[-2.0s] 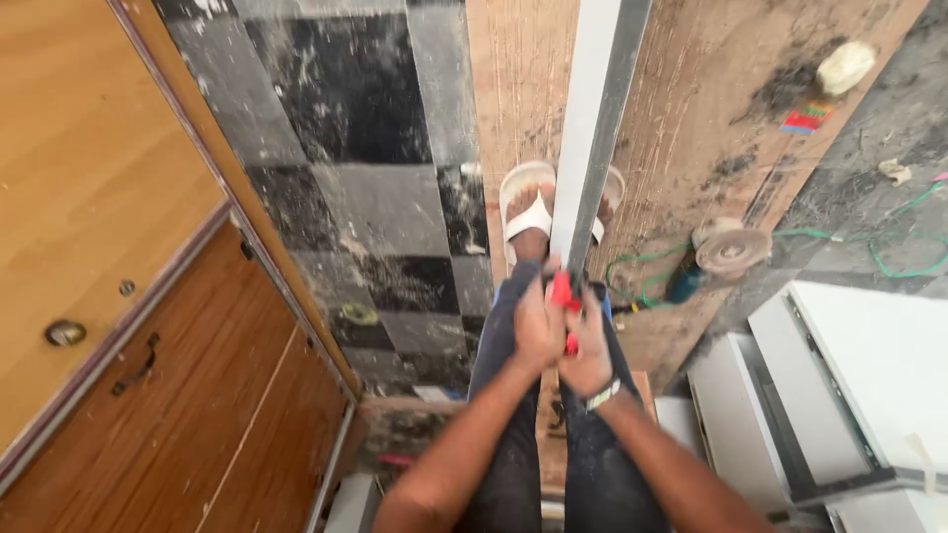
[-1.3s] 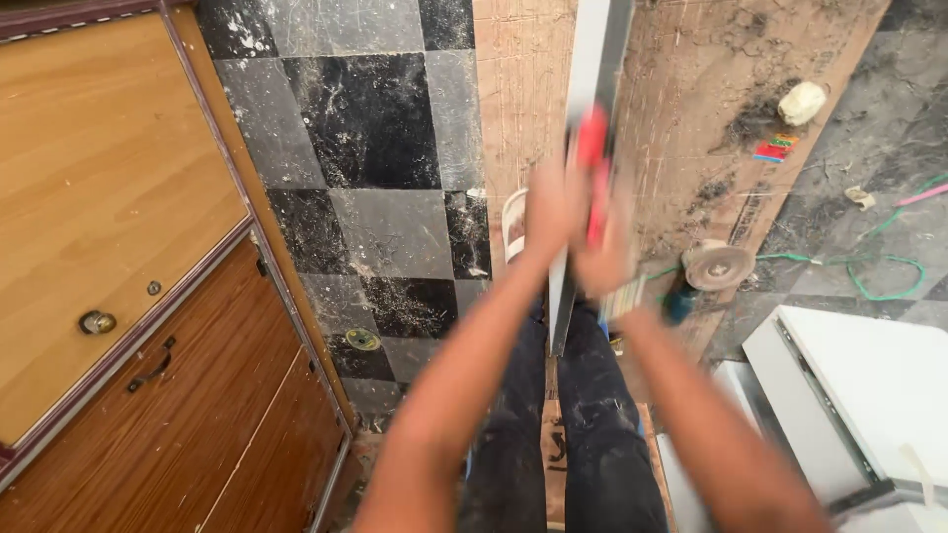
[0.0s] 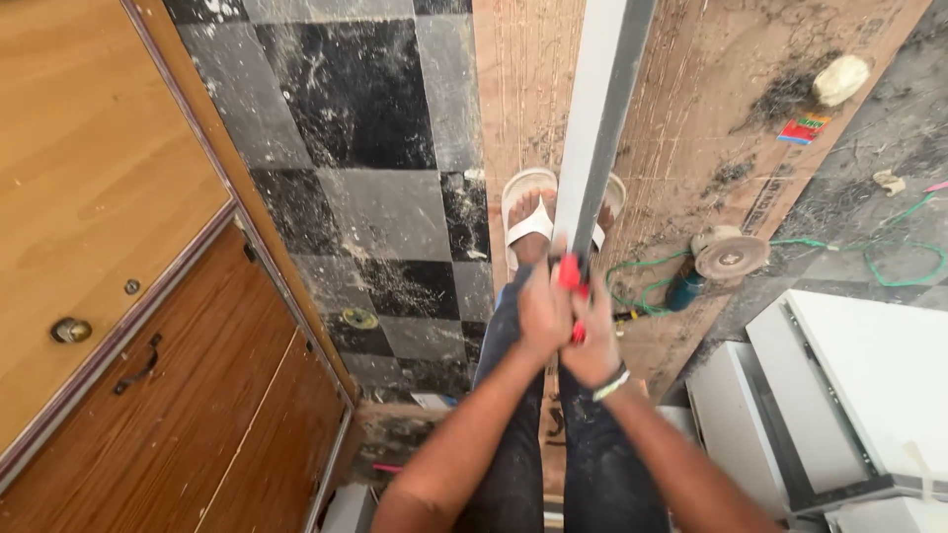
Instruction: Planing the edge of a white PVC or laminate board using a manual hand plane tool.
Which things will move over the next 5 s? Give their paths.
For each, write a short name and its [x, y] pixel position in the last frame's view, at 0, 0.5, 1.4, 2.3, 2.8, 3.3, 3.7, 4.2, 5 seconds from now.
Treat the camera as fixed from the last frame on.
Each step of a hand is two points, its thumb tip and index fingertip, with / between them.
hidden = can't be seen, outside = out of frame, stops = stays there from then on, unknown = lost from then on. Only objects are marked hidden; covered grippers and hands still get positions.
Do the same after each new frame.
hand plane with red handles: [573, 292] outside [630, 42] [590, 224] [575, 291] [666, 227] [751, 168] [661, 301] [625, 348]
white and grey laminate board: [601, 118] [601, 118] [601, 118] [601, 118] [601, 118] [601, 118] [608, 178] [586, 222] [584, 206]
left hand: [565, 276]/[559, 245] outside [615, 5]/outside unknown
right hand: [559, 330]/[567, 283] outside [588, 108]/[607, 43] unknown

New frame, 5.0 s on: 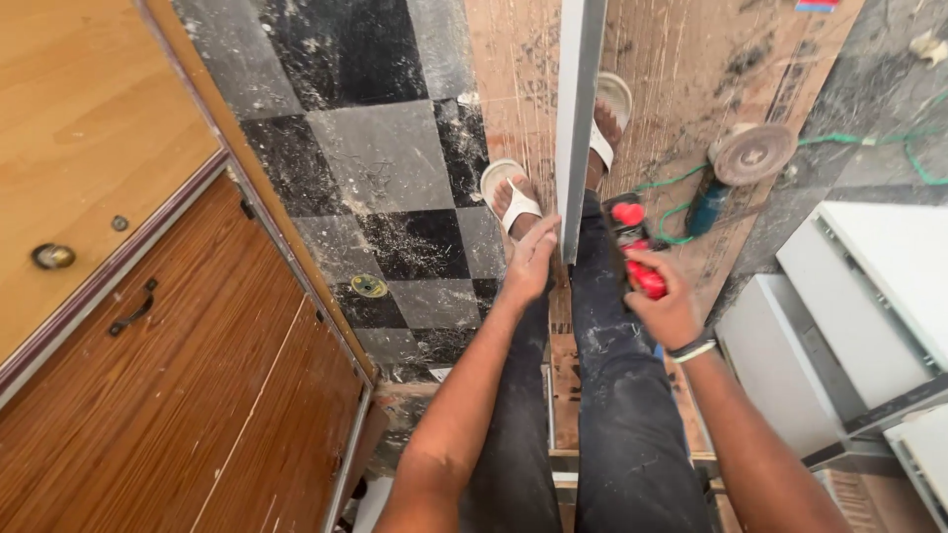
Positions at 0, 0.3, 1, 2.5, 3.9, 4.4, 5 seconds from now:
hand plane with red handles: [635, 249] [575, 264] [722, 35] outside hidden hidden hidden
white and grey laminate board: [578, 96] [578, 104] [573, 57] hidden hidden hidden hidden
left hand: [556, 242]/[559, 221] [563, 256]/[550, 222] [607, 157]/[576, 119] unknown
right hand: [632, 295]/[634, 256] [568, 288]/[576, 267] [691, 106]/[714, 63] outside unknown

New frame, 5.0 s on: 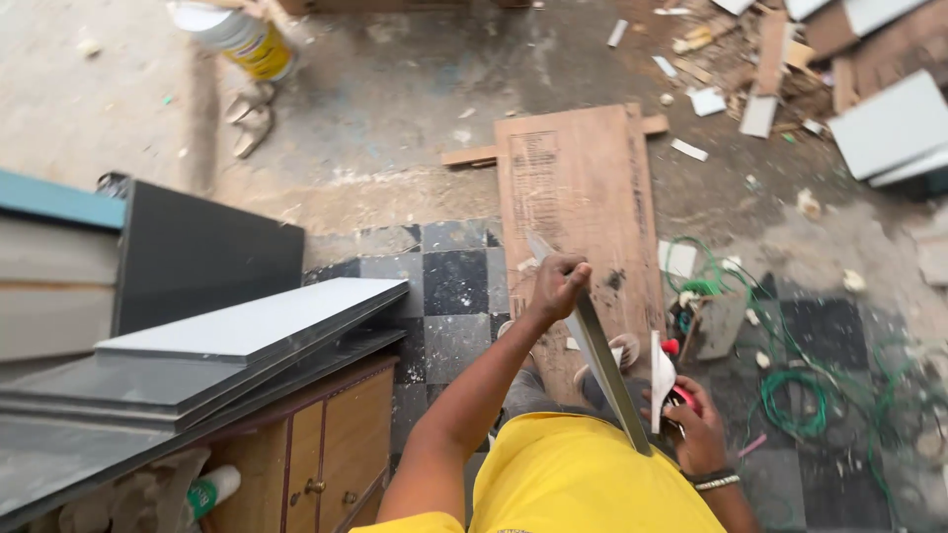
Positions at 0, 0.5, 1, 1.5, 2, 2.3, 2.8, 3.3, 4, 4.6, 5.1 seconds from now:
hand plane with red handles: [667, 385] [782, 523] outside outside outside outside outside [650, 523] [670, 531] outside [652, 503]
white and grey laminate board: [595, 341] [680, 491] [683, 516] [589, 451] [614, 520] outside outside stops
left hand: [589, 266]/[578, 285] [621, 359]/[622, 368] [616, 363]/[627, 401] [607, 310]/[615, 320] unknown
right hand: [673, 407]/[676, 376] outside/[790, 523] outside outside outside outside outside outside outside outside outside

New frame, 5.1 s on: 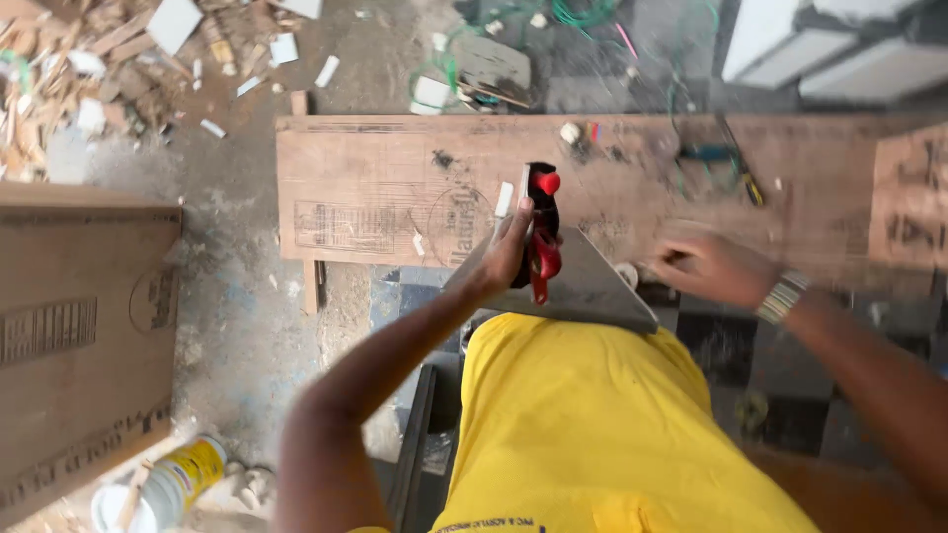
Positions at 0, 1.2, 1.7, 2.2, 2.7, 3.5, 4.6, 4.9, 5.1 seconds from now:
hand plane with red handles: [541, 230] [688, 266] [710, 248] [771, 244] [740, 236] [730, 186] [689, 225] [683, 219] [682, 205]
white and grey laminate board: [570, 284] [570, 284] [585, 278] [590, 268] [549, 258] [561, 246] [562, 241] [558, 233] [552, 229]
left hand: [522, 204]/[551, 223] [521, 360]/[514, 347] [547, 278]/[522, 259] [613, 308]/[588, 282] [624, 271]/[592, 260] [617, 213]/[515, 194] [437, 208]/[471, 192] [435, 199]/[469, 187] [438, 200]/[469, 182]
right hand: [663, 280]/[662, 258] [707, 290]/[690, 251] [740, 261]/[701, 230] [816, 253]/[751, 245] [783, 248]/[738, 221] [770, 187]/[726, 173] [717, 257]/[687, 224] [716, 250]/[685, 219] [714, 236]/[687, 211]

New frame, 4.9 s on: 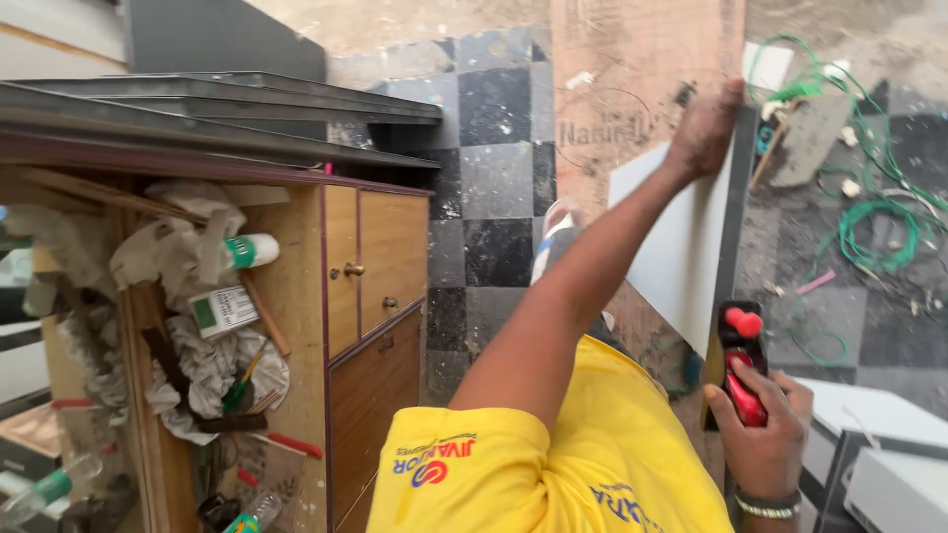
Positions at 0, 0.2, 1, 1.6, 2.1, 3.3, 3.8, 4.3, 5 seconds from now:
hand plane with red handles: [739, 363] [750, 359] [756, 374] [826, 87] [776, 386] [816, 145] [782, 373] [800, 276] [788, 295]
white and grey laminate board: [686, 237] [697, 230] [729, 218] [734, 205] [740, 204] [733, 229] [732, 207] [717, 214] [721, 206]
left hand: [733, 80]/[734, 124] [737, 85]/[747, 122] [761, 63]/[753, 120] [771, 62]/[796, 89] [775, 66]/[779, 111] [761, 76]/[762, 111] [732, 71]/[739, 109] [731, 74]/[737, 111] [727, 75]/[731, 103]
right hand: [706, 395]/[740, 365] [718, 391]/[743, 365] [729, 398]/[747, 377] [791, 133]/[816, 112] [741, 398]/[764, 381] [782, 194]/[809, 172] [751, 383]/[775, 364] [769, 304]/[795, 283] [757, 327]/[779, 308]

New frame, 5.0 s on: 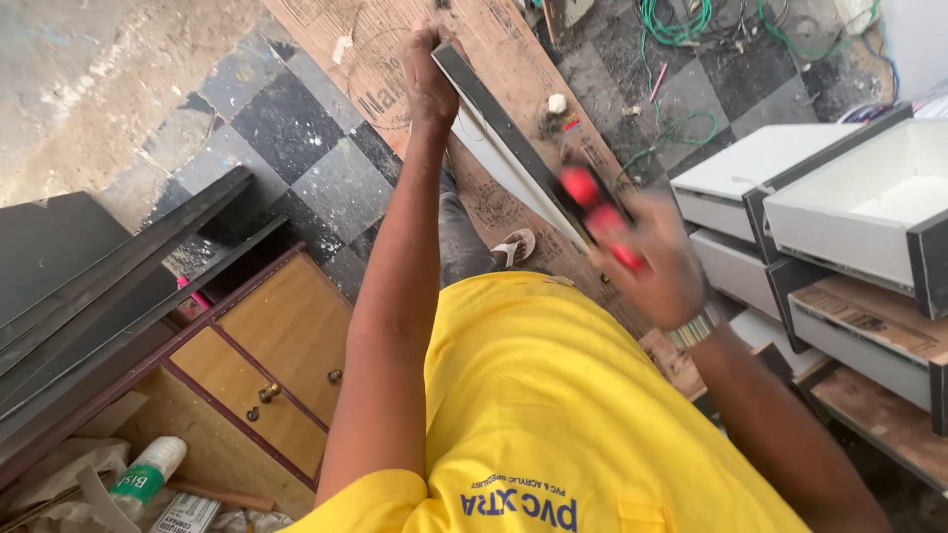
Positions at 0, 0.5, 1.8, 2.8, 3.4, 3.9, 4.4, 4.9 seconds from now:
hand plane with red handles: [600, 216] [507, 91] [521, 98] [647, 287] [616, 244] [522, 107] [533, 125] [640, 278]
white and grey laminate board: [507, 155] [516, 172] [503, 136] [528, 157] [504, 147] [504, 146] [504, 150] [509, 163]
left hand: [419, 36]/[449, 51] [424, 41]/[449, 54] [442, 23]/[454, 31] [431, 45]/[456, 65] [413, 40]/[449, 70] [419, 34]/[451, 65] [409, 40]/[448, 71] [412, 52]/[448, 73]
right hand: [595, 259]/[600, 233] [517, 156]/[522, 124] [527, 159]/[528, 124] [632, 315]/[637, 290] [607, 280]/[610, 257] [531, 165]/[532, 133] [540, 181]/[544, 152] [627, 298]/[628, 268]

